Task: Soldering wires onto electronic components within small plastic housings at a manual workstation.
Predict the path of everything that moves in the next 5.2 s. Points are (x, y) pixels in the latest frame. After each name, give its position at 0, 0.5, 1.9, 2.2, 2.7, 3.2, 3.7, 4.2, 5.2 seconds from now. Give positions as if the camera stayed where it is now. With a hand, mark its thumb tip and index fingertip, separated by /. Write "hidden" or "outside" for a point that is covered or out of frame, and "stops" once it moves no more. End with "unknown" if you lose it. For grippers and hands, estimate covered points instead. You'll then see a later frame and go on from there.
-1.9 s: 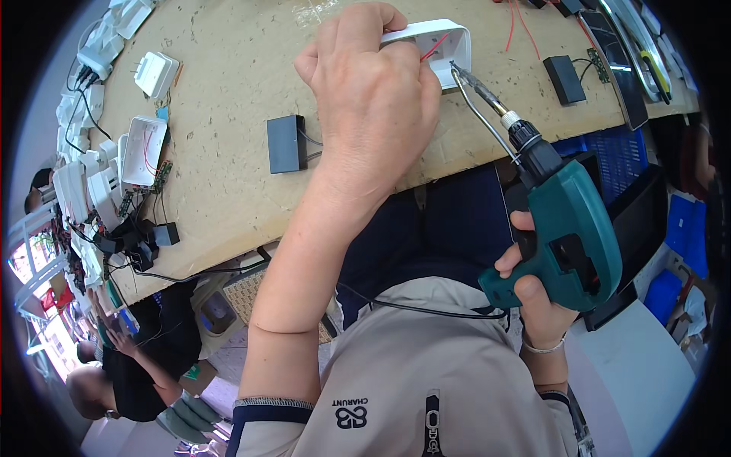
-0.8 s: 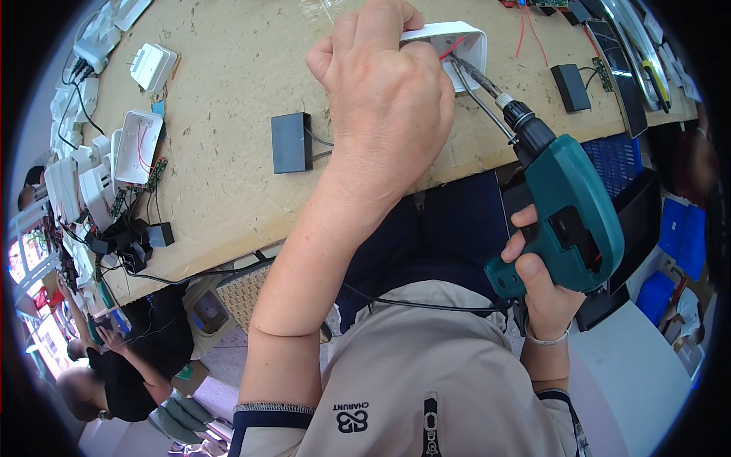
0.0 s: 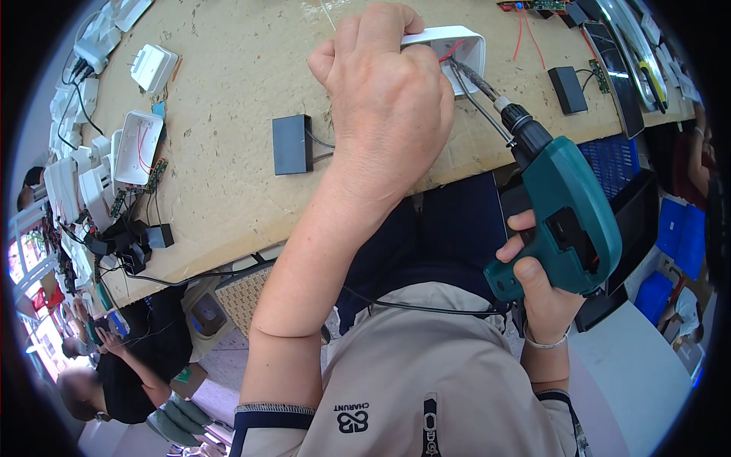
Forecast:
teal soldering gun: (560, 200) (565, 206) (597, 233) (612, 228) (614, 216) (613, 214) (600, 215) (584, 213) (569, 189)
right hand: (518, 260)/(541, 196) (522, 267)/(544, 198) (556, 305)/(575, 218) (592, 297)/(594, 214) (598, 287)/(597, 205) (596, 282)/(594, 201) (586, 286)/(576, 205) (557, 282)/(561, 200) (538, 250)/(549, 176)

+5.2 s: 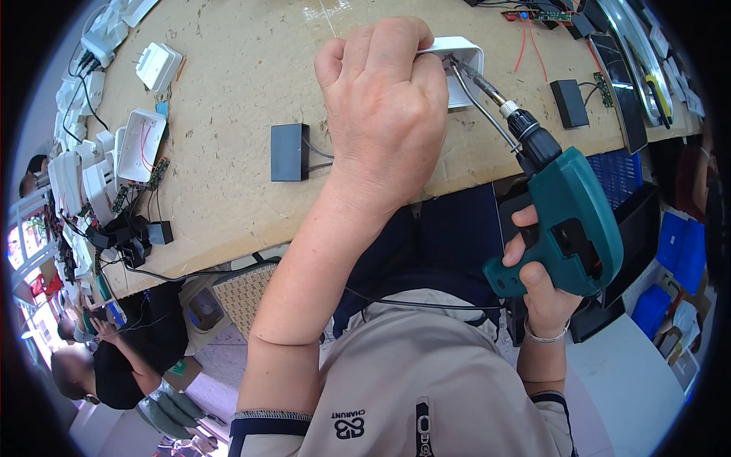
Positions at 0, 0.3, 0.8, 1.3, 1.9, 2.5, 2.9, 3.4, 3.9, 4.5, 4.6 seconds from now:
teal soldering gun: (564, 206) (564, 205) (566, 207) (566, 209) (566, 209) (565, 205) (564, 206) (564, 211) (579, 228) (599, 235) (602, 230)
right hand: (529, 265)/(546, 191) (522, 265)/(544, 196) (516, 266)/(543, 207) (517, 268)/(546, 200) (518, 271)/(544, 201) (516, 266)/(539, 206) (512, 266)/(538, 205) (514, 268)/(545, 197) (529, 289)/(555, 212) (564, 292)/(583, 214) (567, 285)/(582, 208)

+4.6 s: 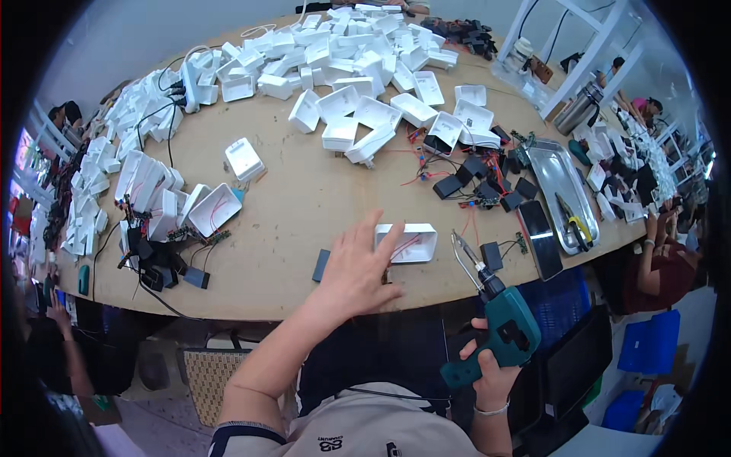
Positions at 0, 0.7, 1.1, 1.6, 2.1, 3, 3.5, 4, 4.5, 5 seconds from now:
teal soldering gun: (506, 319) (511, 311) (513, 304) (507, 304) (508, 304) (515, 308) (515, 309) (523, 307) (514, 301) (505, 289)
white plastic housing: (405, 243) (218, 147) (80, 172) hidden hidden hidden hidden hidden hidden hidden
white plastic housing: (244, 160) (244, 160) (244, 160) (244, 160) (244, 160) (399, 241) stops
circuit board with black box and red wires: (322, 266) (165, 261) (109, 255) hidden hidden hidden hidden hidden hidden hidden
circuit board with black box and red wires: (435, 146) (435, 146) (435, 146) (435, 146) (435, 146) (435, 146) (435, 146) (415, 115) (315, 202) (312, 202)
left hand: (387, 269)/(393, 224) (230, 181)/(193, 152) (92, 184)/(74, 177) (131, 203)/(124, 206) (182, 135)/(168, 126) (383, 236)/(391, 225) (410, 178)/(405, 162) (388, 110)/(396, 108) (320, 248)/(320, 231) (336, 241)/(340, 232)
right hand: (483, 350)/(495, 312) (492, 338)/(501, 303) (493, 327)/(495, 297) (488, 327)/(495, 295) (490, 332)/(497, 294) (499, 336)/(504, 300) (501, 338)/(506, 302) (507, 331)/(513, 297) (501, 333)/(506, 292) (495, 322)/(494, 281)

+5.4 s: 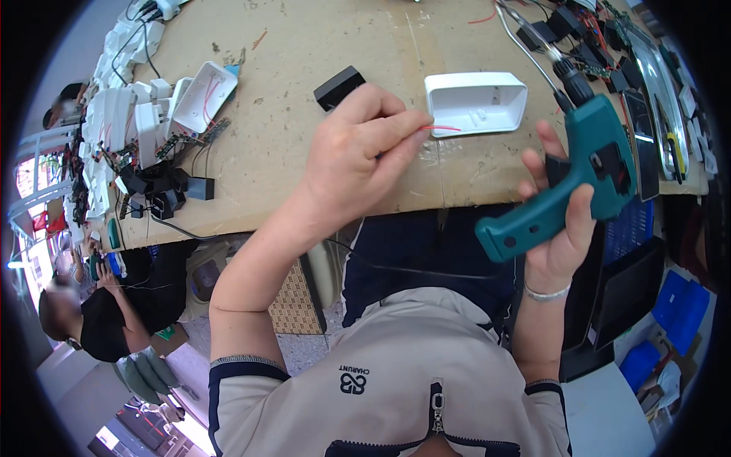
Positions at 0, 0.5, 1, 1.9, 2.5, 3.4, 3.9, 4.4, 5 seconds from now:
teal soldering gun: (589, 154) (589, 153) (569, 130) (615, 220) (577, 258) (570, 240) (571, 227) stops
circuit board with black box and red wires: (340, 89) (352, 105) (365, 112) (371, 115) (374, 118) (371, 118) (372, 117) (385, 116) (384, 116)
left hand: (413, 135)/(425, 119) (440, 154)/(454, 139) (472, 162)/(483, 152) (475, 112)/(472, 105) (473, 104)/(468, 97) (485, 93)/(477, 88) (482, 92)/(476, 91) (493, 99)/(484, 94) (496, 100)/(486, 95)
right hand: (594, 186)/(574, 129) (591, 188)/(570, 128) (577, 151)/(552, 105) (588, 263)/(594, 195) (539, 302)/(553, 242) (535, 283)/(552, 227) (534, 271)/(555, 220) (530, 270)/(555, 226) (525, 273)/(554, 227)

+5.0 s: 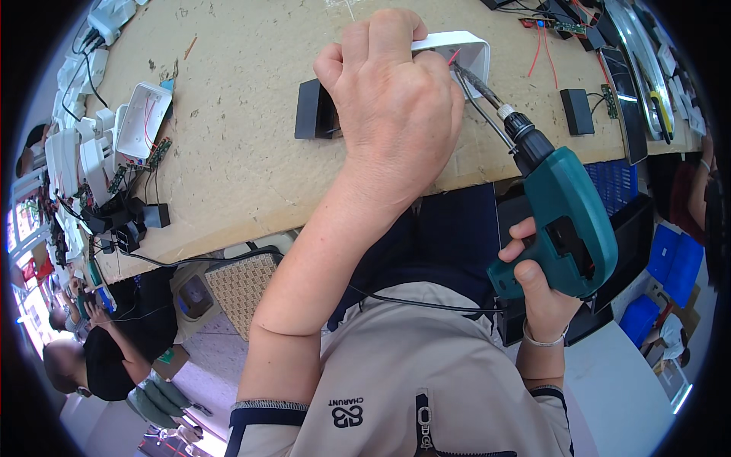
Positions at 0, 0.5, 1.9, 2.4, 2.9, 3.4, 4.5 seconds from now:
teal soldering gun: (562, 205) (563, 208) (590, 149) (571, 111) (564, 102) (620, 227) (585, 130)
white plastic housing: (436, 67) (434, 67) (425, 65) (421, 62) (421, 62) (425, 63) (429, 61)
left hand: (453, 67)/(439, 63) (442, 79)/(431, 71) (450, 104)/(451, 80) (447, 123)/(457, 109) (452, 113)/(461, 103) (428, 73)/(428, 65) (428, 65)/(429, 59)
right hand: (510, 265)/(539, 208) (522, 268)/(543, 204) (608, 217)/(552, 110) (590, 155)/(529, 88) (586, 140)/(524, 78) (590, 296)/(590, 197) (596, 179)/(550, 97)

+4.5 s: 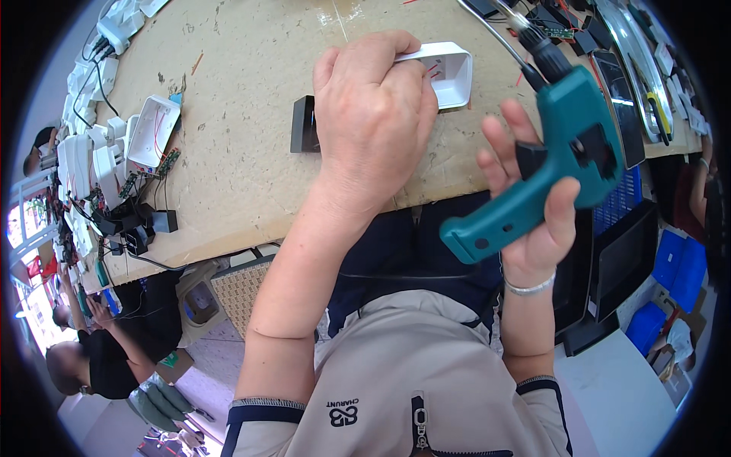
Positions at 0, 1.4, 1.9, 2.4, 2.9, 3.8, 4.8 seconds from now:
teal soldering gun: (571, 135) (554, 203) (555, 201) (554, 203) (562, 212) (601, 249) (547, 271)
left hand: (418, 80)/(418, 75) (421, 76)/(417, 75) (418, 74)/(417, 72) (419, 75)/(416, 75) (421, 79)/(416, 76) (439, 130)/(440, 122) (443, 152)/(443, 147)
right hand: (581, 183)/(537, 105) (512, 257)/(534, 191) (508, 257)/(529, 203) (508, 260)/(537, 197) (518, 264)/(538, 203) (560, 303)/(582, 228) (530, 312)/(530, 258)

